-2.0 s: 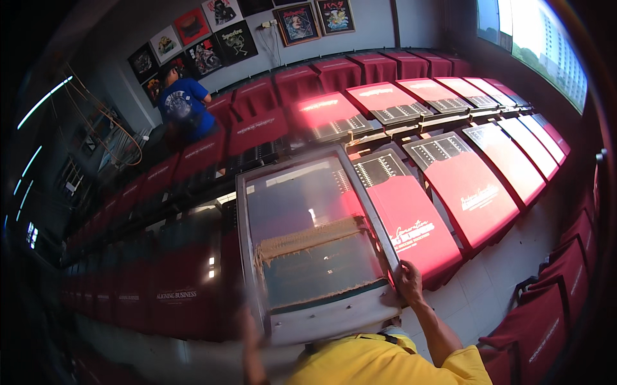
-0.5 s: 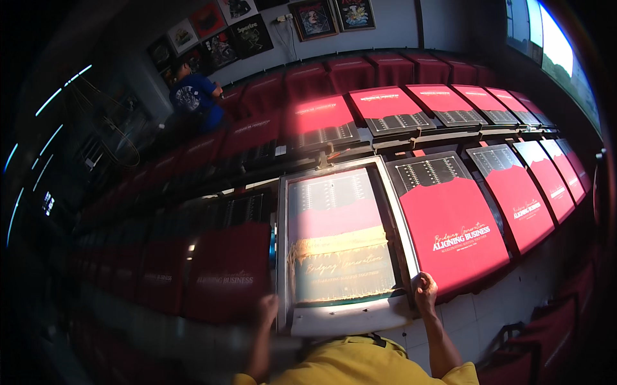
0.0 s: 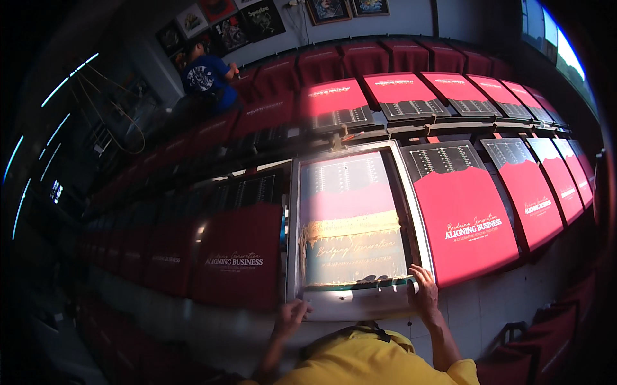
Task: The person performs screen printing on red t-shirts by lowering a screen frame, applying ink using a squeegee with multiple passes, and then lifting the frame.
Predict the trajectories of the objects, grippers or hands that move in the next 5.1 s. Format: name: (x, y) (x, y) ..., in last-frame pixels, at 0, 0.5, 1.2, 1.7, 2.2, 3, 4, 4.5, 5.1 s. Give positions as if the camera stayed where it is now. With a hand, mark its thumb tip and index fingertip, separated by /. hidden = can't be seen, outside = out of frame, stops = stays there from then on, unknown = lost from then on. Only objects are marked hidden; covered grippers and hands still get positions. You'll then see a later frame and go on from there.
squeegee with metal handle: (359, 301) (365, 294) (359, 243) (360, 238) (356, 225) (366, 281) (360, 300) (351, 235) (364, 301)
left hand: (306, 303)/(310, 305) (360, 319)/(366, 326) (358, 316)/(366, 325) (360, 319)/(363, 329) (358, 319)/(362, 329) (342, 314)/(345, 306) (310, 301)/(315, 290) (304, 242)/(310, 237) (313, 315)/(317, 300)
right hand: (409, 282)/(411, 270) (383, 310)/(372, 293) (371, 250)/(368, 241) (373, 240)/(368, 233) (366, 226)/(366, 220) (376, 285)/(376, 276) (402, 296)/(400, 288) (389, 233)/(389, 228) (391, 318)/(396, 296)

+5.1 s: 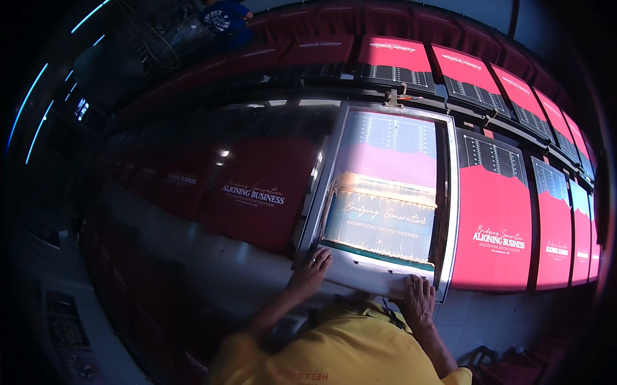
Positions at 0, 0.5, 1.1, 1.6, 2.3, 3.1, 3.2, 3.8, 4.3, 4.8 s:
metal screen printing frame: (386, 195) (387, 192) (388, 189) (386, 190) (386, 191) (403, 195) (429, 202) (488, 219) (483, 208) (485, 209)
left hand: (320, 272)/(329, 257) (314, 251)/(307, 234) (306, 232)/(307, 239) (312, 237)/(312, 242) (313, 244)/(308, 237) (306, 240)/(294, 238) (321, 247)/(309, 247) (415, 261)/(408, 271) (413, 254)/(406, 261) (413, 255)/(406, 260)
right hand: (395, 300)/(408, 278) (439, 269)/(447, 256) (453, 263)/(458, 253) (454, 263)/(458, 258) (459, 270)/(465, 264) (469, 268)/(472, 260) (485, 272)/(489, 262) (529, 279)/(529, 272) (528, 268)/(529, 260) (524, 272)/(524, 263)

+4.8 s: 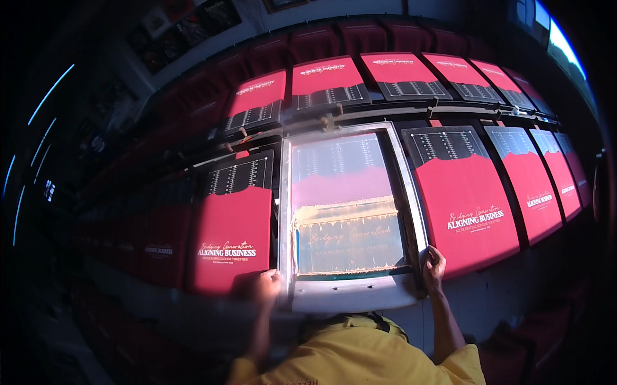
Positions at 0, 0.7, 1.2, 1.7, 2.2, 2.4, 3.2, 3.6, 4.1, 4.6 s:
metal screen printing frame: (349, 210) (347, 211) (347, 211) (347, 211) (347, 211) (347, 211) (344, 214) (347, 213) (422, 204) (454, 201)
squeegee with metal handle: (354, 292) (352, 290) (353, 290) (348, 253) (353, 267) (353, 292) (479, 266) stops
left hand: (277, 270)/(276, 275) (303, 312)/(308, 294) (297, 297)/(305, 286) (294, 260)/(302, 249) (291, 278)/(299, 263) (295, 306)/(305, 290) (269, 270)/(268, 276) (261, 269)/(261, 276) (347, 274)/(349, 280) (411, 260)/(411, 268)
right hand: (427, 258)/(430, 246) (411, 299)/(403, 280) (408, 291)/(404, 283) (401, 252)/(398, 241) (405, 264)/(401, 256) (402, 295)/(399, 282) (421, 261)/(427, 251) (426, 262)/(427, 253) (497, 247)/(495, 239) (518, 232)/(516, 226)

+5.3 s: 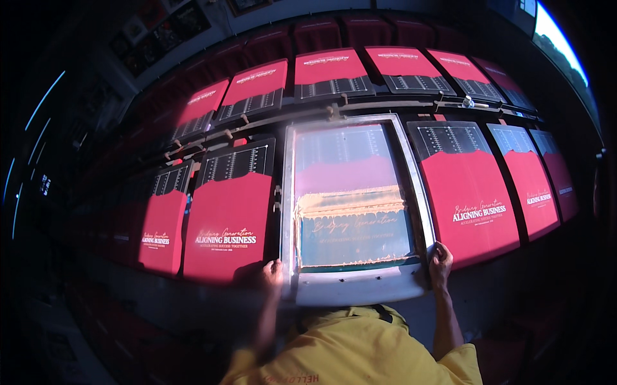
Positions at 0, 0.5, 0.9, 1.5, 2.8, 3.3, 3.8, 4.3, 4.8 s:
squeegee with metal handle: (360, 285) (360, 285) (357, 283) (369, 262) (352, 209) (355, 198) (361, 272) (358, 267) (357, 260)
left hand: (277, 258)/(279, 265) (279, 258)/(277, 267) (286, 273)/(287, 274) (365, 303)/(374, 302) (349, 301)/(353, 311) (350, 297)/(354, 307) (356, 300)/(361, 311) (305, 275)/(311, 262) (302, 268)/(311, 257)
right hand: (437, 250)/(436, 242) (432, 251)/(433, 243) (395, 285)/(396, 264) (387, 269)/(384, 259) (367, 212)/(366, 205) (371, 203)/(371, 198) (378, 275)/(375, 265) (398, 268)/(393, 256) (412, 263)/(409, 254)

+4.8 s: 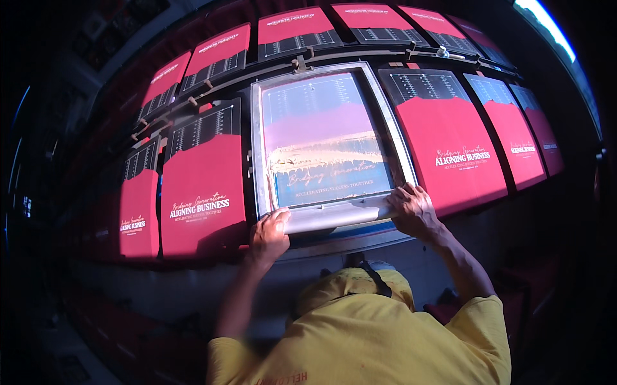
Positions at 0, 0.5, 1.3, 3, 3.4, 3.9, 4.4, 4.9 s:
metal screen printing frame: (328, 152) (328, 152) (328, 152) (330, 151) (426, 142) (448, 136) stops
squeegee with metal handle: (337, 214) (342, 229) (340, 234) (469, 204) stops
left hand: (280, 227)/(288, 214) (286, 229)/(291, 219) (282, 248)/(290, 231) (258, 224)/(255, 228) (365, 216)/(364, 223) (396, 192)/(394, 200) (391, 196)/(389, 201) (389, 197)/(384, 202)
right hand: (397, 211)/(393, 202) (395, 220)/(388, 206) (394, 231)/(389, 219) (431, 197)/(429, 188) (489, 185)/(486, 179) (501, 174)/(498, 170) stops

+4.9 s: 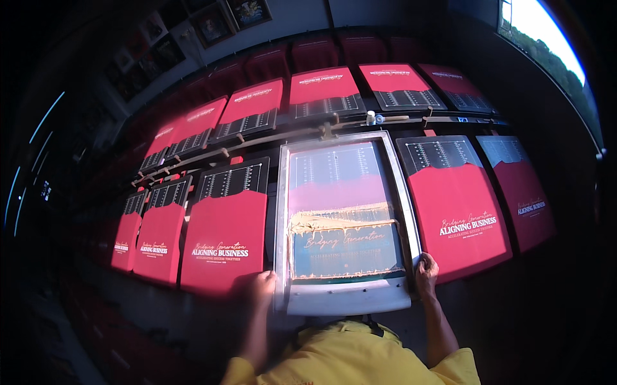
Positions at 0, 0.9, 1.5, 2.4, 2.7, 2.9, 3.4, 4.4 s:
squeegee with metal handle: (349, 296) (353, 285) (350, 238) (340, 215) (348, 254) (351, 283) (349, 281) (344, 238)
left hand: (273, 273)/(273, 276) (356, 318)/(361, 318) (350, 311)/(359, 318) (347, 311)/(357, 319) (348, 310)/(359, 319) (341, 315)/(347, 313) (297, 288)/(303, 279) (293, 244)/(301, 235)
right hand: (422, 259)/(422, 254) (377, 294)/(368, 282) (368, 241)/(362, 230) (362, 222)/(360, 214) (370, 257)/(366, 251) (372, 286)/(365, 276) (397, 278)/(394, 273) (390, 237)/(388, 229)

